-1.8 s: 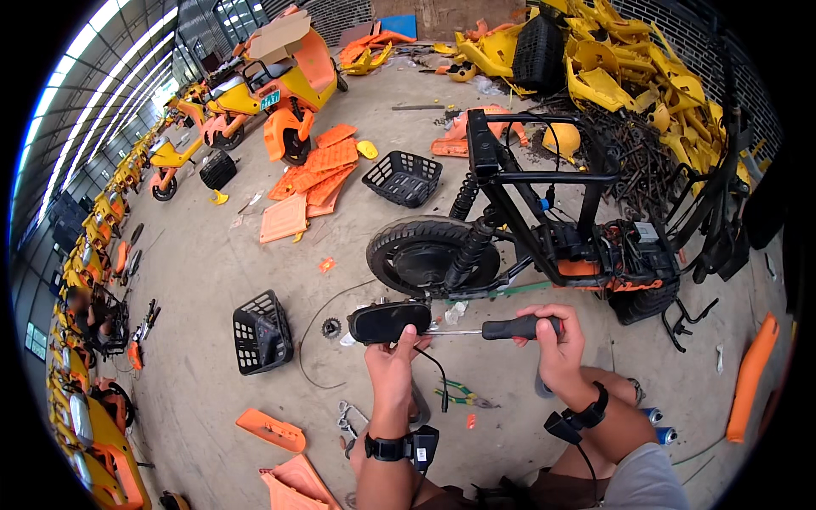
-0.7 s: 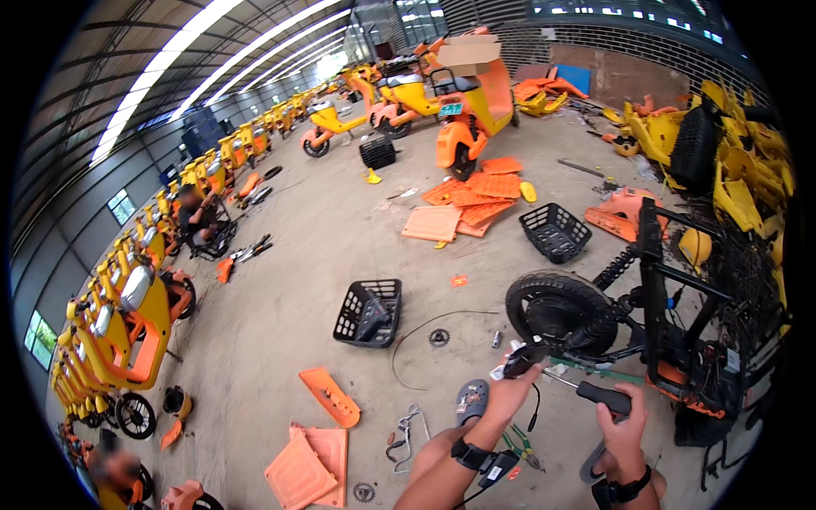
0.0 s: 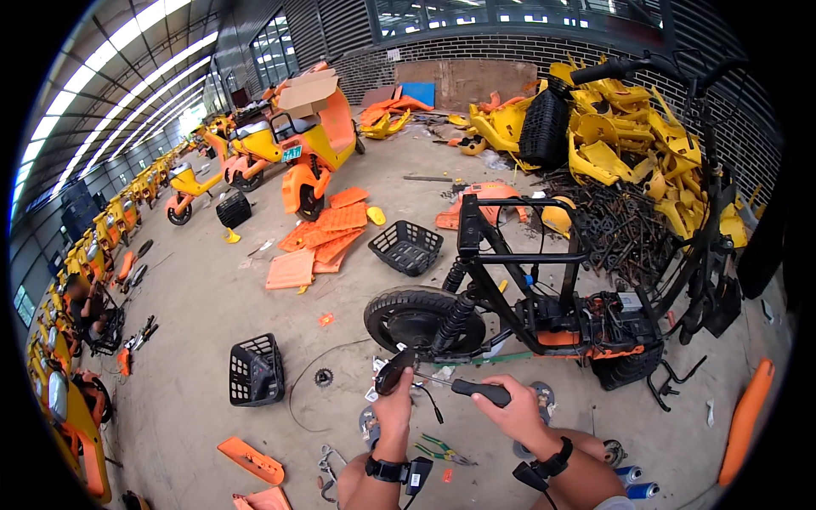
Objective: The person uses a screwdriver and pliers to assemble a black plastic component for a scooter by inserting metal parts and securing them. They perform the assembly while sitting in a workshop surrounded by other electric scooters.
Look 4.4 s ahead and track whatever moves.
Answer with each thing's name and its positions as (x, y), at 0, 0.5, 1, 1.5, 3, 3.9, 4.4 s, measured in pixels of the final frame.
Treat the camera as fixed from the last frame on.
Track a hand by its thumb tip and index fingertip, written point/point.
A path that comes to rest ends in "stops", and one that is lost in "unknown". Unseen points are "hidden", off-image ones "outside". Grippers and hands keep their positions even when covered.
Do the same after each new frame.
black oval plastic component with cable: (394, 371) (371, 375) (371, 376) (381, 373) (380, 376) (372, 377) (369, 371)
left hand: (409, 370)/(401, 365) (389, 373)/(384, 364) (389, 377)/(386, 370) (398, 373)/(394, 366) (400, 378)/(387, 363) (390, 374)/(381, 364) (385, 372)/(382, 359)
right hand: (477, 398)/(488, 383) (481, 395)/(490, 379) (470, 399)/(480, 380) (476, 403)/(487, 383) (487, 384)/(479, 382) (487, 377)/(478, 389) (486, 399)/(492, 380)

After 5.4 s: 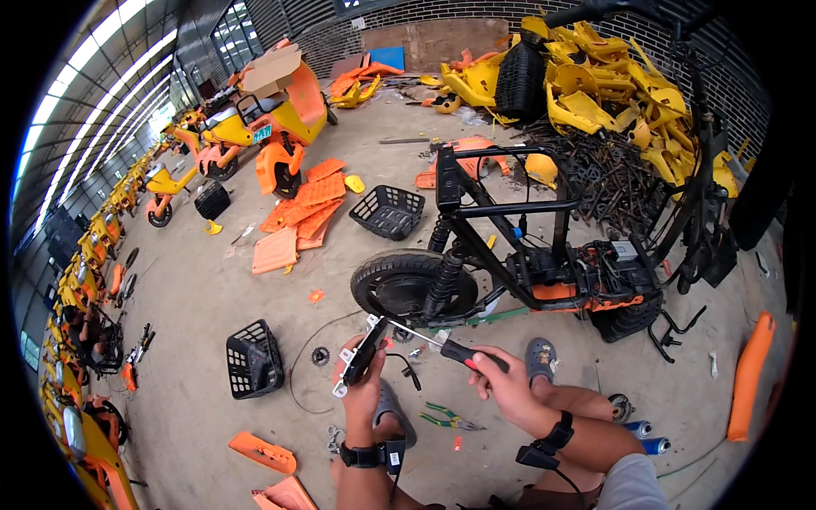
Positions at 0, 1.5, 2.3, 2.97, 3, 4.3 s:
black oval plastic component with cable: (365, 352) (383, 362) (454, 380) (462, 400) (461, 409) (471, 498)
screwdriver with black and red handle: (455, 351) (475, 359) (499, 379) (524, 434) (527, 445) outside
left hand: (383, 353)/(368, 337) (392, 352)/(395, 348) (460, 403)/(448, 387) (470, 457)/(456, 432) (475, 462)/(465, 440) outside
right hand: (478, 357)/(469, 352) (480, 355)/(485, 340) (472, 356)/(467, 349) (512, 396)/(511, 375) (519, 407)/(521, 385) (515, 480)/(510, 468)

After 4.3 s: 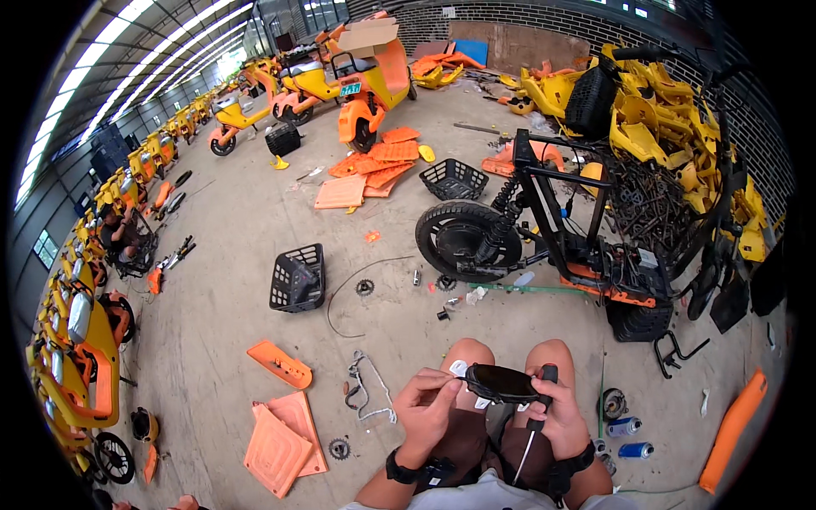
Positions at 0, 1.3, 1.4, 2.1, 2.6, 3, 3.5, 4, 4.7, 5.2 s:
black oval plastic component with cable: (501, 384) (508, 332) (511, 332) (497, 342) (494, 335) (477, 338) (486, 346) stops
screwdriver with black and red handle: (535, 419) (524, 395) (526, 393) (520, 399) (514, 392) (529, 374) (520, 357) (525, 357) stops
left hand: (453, 381)/(449, 381) (489, 326)/(488, 314) (489, 327)/(491, 316) (479, 344)/(483, 324) (496, 356)/(495, 329) (483, 332)/(483, 318) (494, 348)/(492, 330) (491, 342)/(493, 337) (489, 336)/(489, 328) (494, 340)/(493, 328)
right hand: (536, 382)/(532, 374) (531, 356)/(526, 351) (531, 356)/(524, 350) (521, 363)/(514, 358) (508, 361)/(504, 356) (513, 355)/(520, 343) (505, 348)/(508, 340) stops

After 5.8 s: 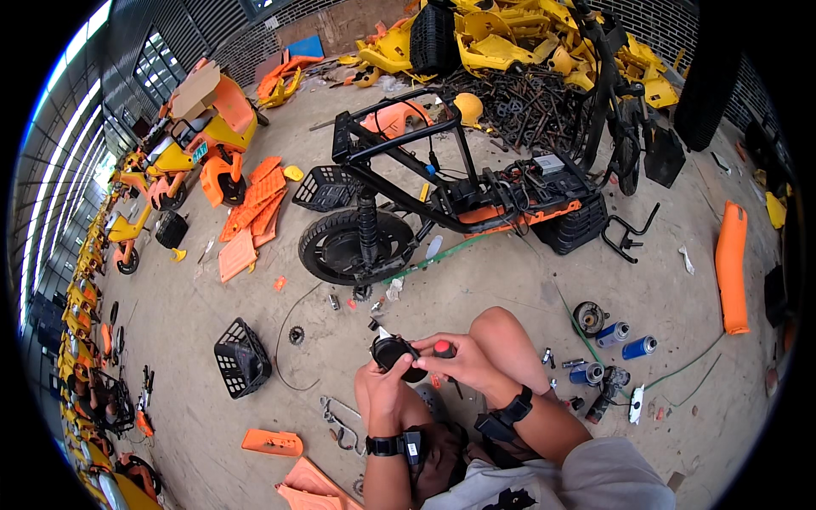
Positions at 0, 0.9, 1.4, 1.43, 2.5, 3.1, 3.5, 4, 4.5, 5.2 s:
black oval plastic component with cable: (398, 358) (410, 341) (414, 342) (418, 339) (424, 329) (412, 334) (409, 338) (421, 354) (408, 342) (400, 344)
screwdriver with black and red handle: (447, 360) (465, 371) (458, 373) (461, 370) (465, 362) (458, 367) (459, 367) (458, 376) (457, 371) (461, 363)
left hand: (408, 356)/(402, 345) (403, 335)/(415, 337) (386, 338)/(410, 334) (388, 335)/(412, 331) (422, 345)/(418, 327) (419, 344)/(414, 326) (412, 348)/(415, 331) (413, 370)/(427, 345) (407, 354)/(410, 331) (396, 355)/(403, 331)
right hand: (421, 360)/(413, 346) (437, 345)/(436, 333) (427, 355)/(427, 343) (429, 352)/(430, 339) (439, 340)/(441, 329) (435, 345)/(433, 332) (440, 342)/(432, 326) (443, 342)/(426, 336) (451, 328)/(432, 321) (455, 323)/(449, 316)

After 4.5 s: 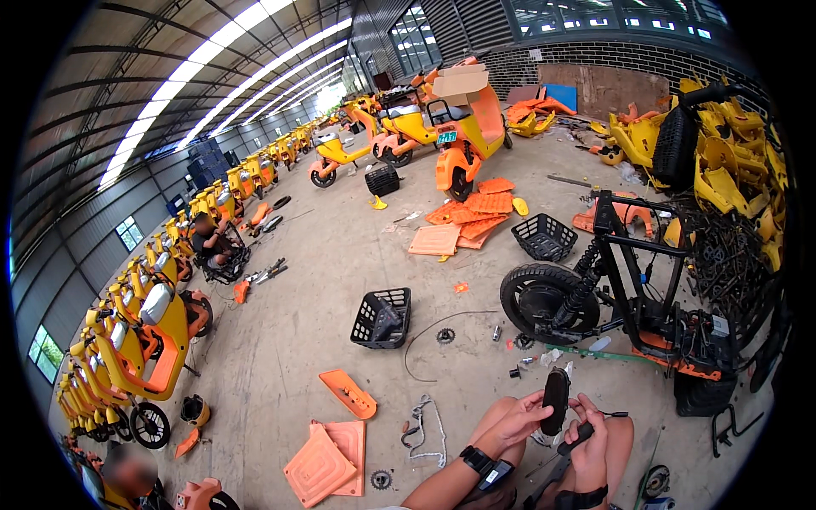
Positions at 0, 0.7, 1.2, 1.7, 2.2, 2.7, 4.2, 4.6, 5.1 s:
screwdriver with black and red handle: (567, 445) (573, 442) (567, 446) (568, 445) (560, 451) (562, 450) (575, 425) (568, 438) (566, 431)
left hand: (550, 408)/(561, 393) (544, 404)/(557, 390) (544, 417)/(560, 402) (545, 416)/(561, 399) (544, 423)/(562, 409) (550, 425)/(568, 410) (541, 403)/(555, 387) (545, 409)/(557, 394) (539, 402)/(547, 388)
right hand: (592, 410)/(580, 397) (595, 409)/(592, 402) (586, 408)/(579, 404) (583, 409)/(583, 406) (571, 408)/(566, 418) (574, 409)/(569, 417) (585, 382)/(580, 389) (573, 395)/(567, 400) (572, 394)/(561, 391)

